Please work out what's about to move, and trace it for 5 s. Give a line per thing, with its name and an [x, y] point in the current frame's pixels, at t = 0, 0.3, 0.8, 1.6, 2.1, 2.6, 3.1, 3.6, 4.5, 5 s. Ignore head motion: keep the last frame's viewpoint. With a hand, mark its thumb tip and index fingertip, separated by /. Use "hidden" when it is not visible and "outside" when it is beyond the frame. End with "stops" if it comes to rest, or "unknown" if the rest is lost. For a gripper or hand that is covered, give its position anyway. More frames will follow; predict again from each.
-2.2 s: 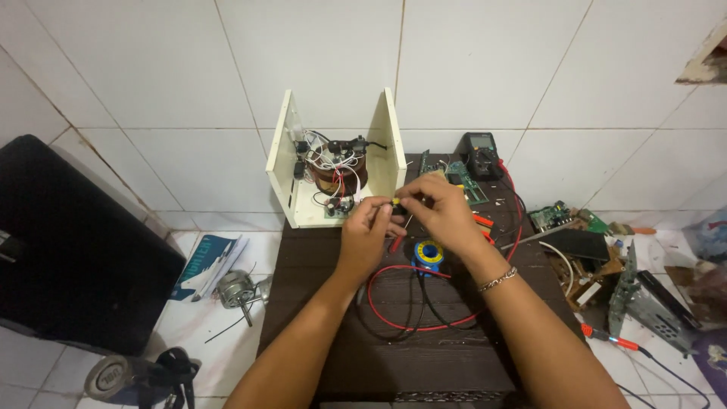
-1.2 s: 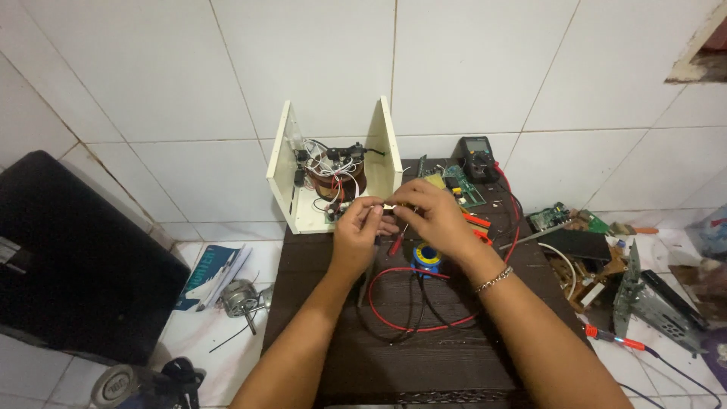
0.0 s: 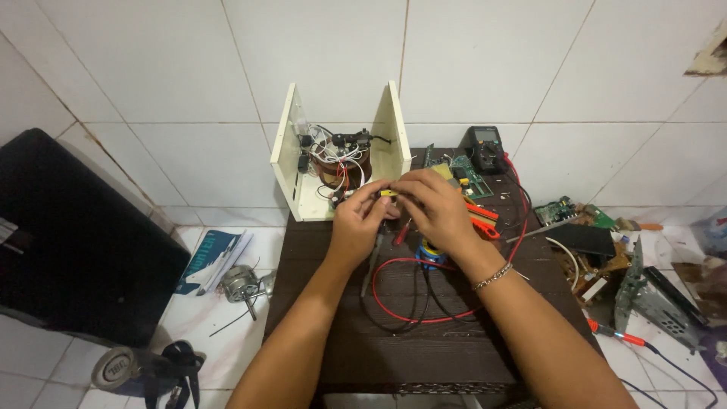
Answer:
left hand: [386, 200]/[389, 184] [385, 198]/[387, 183] [384, 200]/[387, 189] [390, 205]/[390, 193] [391, 204]/[392, 192] [395, 204]/[395, 188] [397, 209]/[395, 190] [400, 214]/[397, 192] [397, 214]/[399, 195] [395, 211]/[396, 195]
right hand: [399, 197]/[394, 186] [399, 197]/[392, 187] [427, 231]/[419, 231] [425, 230]/[427, 225] [438, 218]/[436, 217] [426, 210]/[428, 206] [404, 204]/[404, 199] [405, 204]/[403, 199] [405, 203]/[406, 201] [402, 199]/[403, 198]

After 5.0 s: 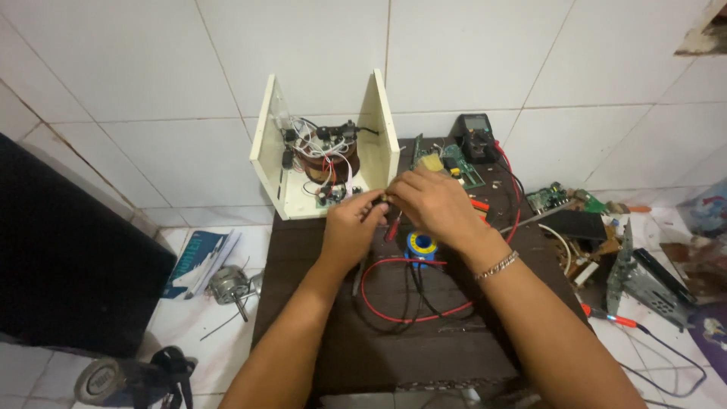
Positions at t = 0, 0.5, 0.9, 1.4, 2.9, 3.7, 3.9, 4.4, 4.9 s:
small yellow and black component: [382, 199] [374, 192] [374, 194] [373, 193] [377, 197] [377, 201] [383, 207] [373, 202] [360, 198]
red-handled screwdriver: [394, 226] [394, 226] [394, 226] [396, 232] [427, 160] [425, 171] [431, 171] [424, 178] [415, 185]
thin silver wire: hidden [415, 205] hidden hidden [428, 221] stops
left hand: [386, 208]/[386, 191] [377, 201]/[375, 185] [378, 204]/[375, 189] [376, 204]/[373, 190] [381, 209]/[379, 194] [380, 210]/[379, 196] [384, 215]/[385, 202] [374, 210]/[375, 198] [360, 205]/[363, 194]
right hand: [392, 195]/[394, 194] [422, 192]/[419, 186] [397, 206]/[404, 199] [409, 234]/[400, 228] [433, 160]/[441, 126] [415, 174]/[427, 167] [426, 168]/[438, 182] [432, 170]/[434, 173] [415, 191]/[424, 179]

